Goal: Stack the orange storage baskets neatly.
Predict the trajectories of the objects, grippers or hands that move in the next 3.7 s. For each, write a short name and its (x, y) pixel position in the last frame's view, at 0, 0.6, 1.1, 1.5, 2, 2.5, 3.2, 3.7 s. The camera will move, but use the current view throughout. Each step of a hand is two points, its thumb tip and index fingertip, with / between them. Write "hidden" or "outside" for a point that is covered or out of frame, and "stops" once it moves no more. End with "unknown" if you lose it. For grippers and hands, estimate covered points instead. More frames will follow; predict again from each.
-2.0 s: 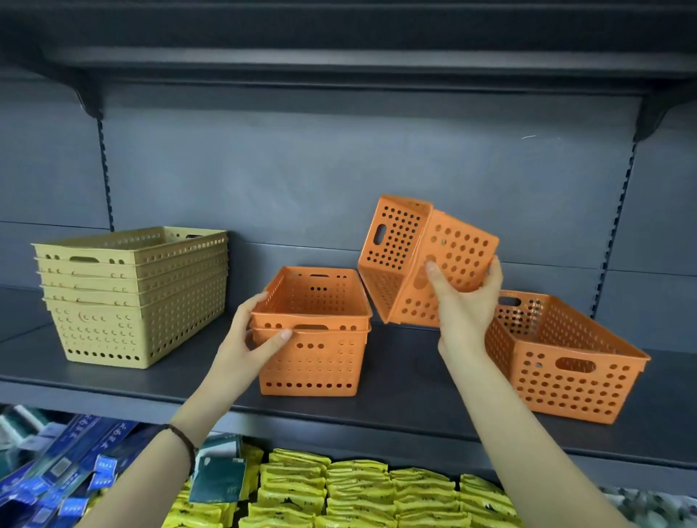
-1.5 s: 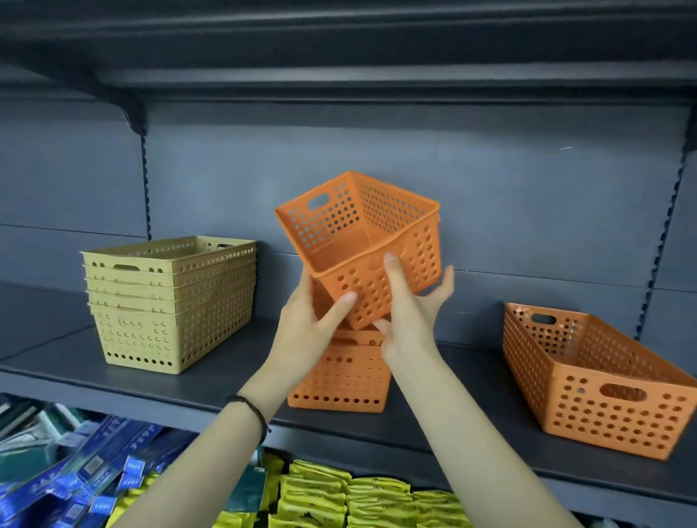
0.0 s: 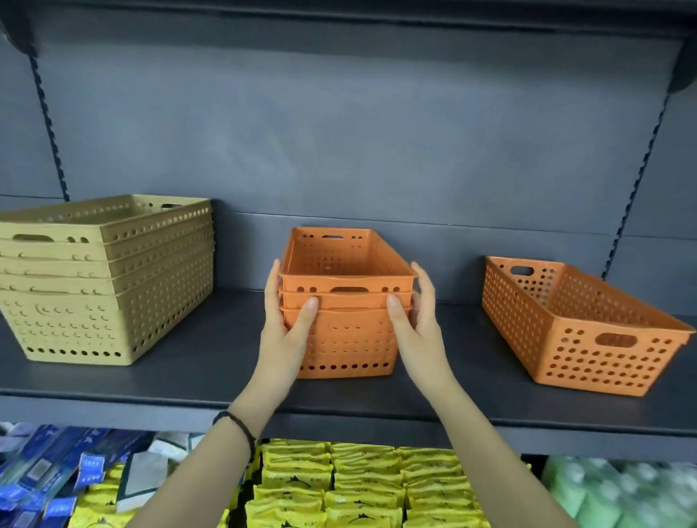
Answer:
orange perforated basket: (346, 267) (449, 282) (449, 282) (449, 282) (449, 282) hidden hidden hidden
orange perforated basket: (577, 323) (577, 321) (529, 206) (428, 222) (412, 242) (402, 252) (385, 255) hidden
stack of orange baskets: (346, 321) (346, 321) (346, 321) (346, 321) (346, 321) (346, 321) (408, 305) (317, 294)
left hand: (318, 296)/(277, 258) (380, 304)/(337, 265) (378, 306)/(334, 265) (384, 303)/(343, 264) (377, 304)/(343, 265) (370, 306)/(340, 264) (369, 297)/(330, 253) (211, 291)/(197, 271)
right hand: (389, 296)/(410, 260) (555, 324)/(572, 323) (514, 187)/(530, 178) (368, 182)/(374, 163) (349, 221)/(362, 210) (369, 279)/(364, 250) (426, 275)/(442, 247) (285, 359)/(283, 297)

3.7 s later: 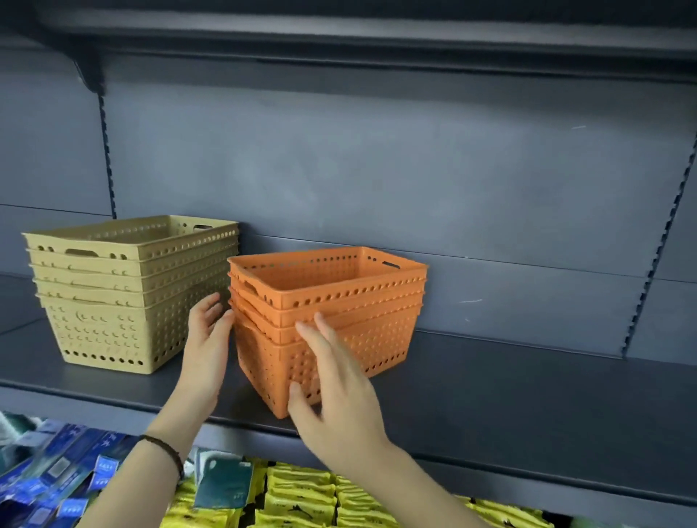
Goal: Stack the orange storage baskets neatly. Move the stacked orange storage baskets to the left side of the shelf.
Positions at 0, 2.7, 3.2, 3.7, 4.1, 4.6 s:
stack of orange baskets: (327, 321) hidden hidden outside outside outside

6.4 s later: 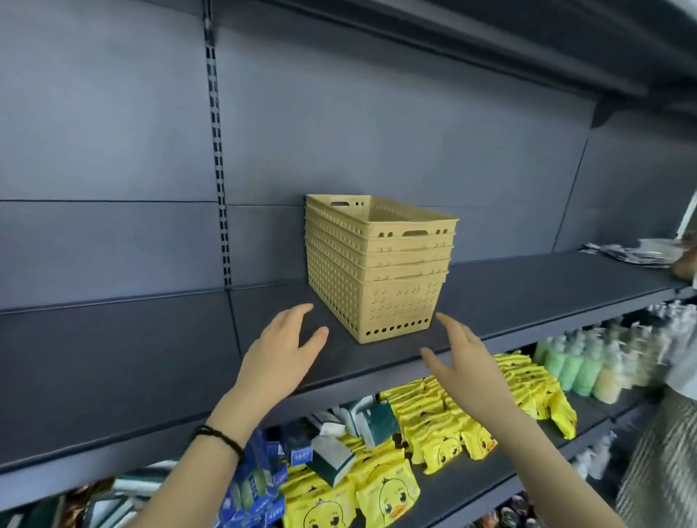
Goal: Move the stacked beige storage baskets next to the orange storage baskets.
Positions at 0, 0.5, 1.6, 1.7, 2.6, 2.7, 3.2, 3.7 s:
stack of beige baskets: (378, 267) (388, 265) (318, 262) (321, 261) (235, 292) (206, 297) (118, 290) (32, 280)
left hand: (325, 325)/(314, 297) (387, 273)/(351, 241) (311, 298)/(250, 279) (303, 303)/(260, 279) (162, 356)/(128, 320) (116, 366)/(77, 331) outside outside
right hand: (422, 346)/(436, 308) (410, 284)/(436, 253) (364, 253)/(368, 237) (364, 254)/(370, 239) (297, 277)/(323, 241) (270, 284)/(296, 248) (178, 283)/(222, 251) (92, 272)/(151, 245)

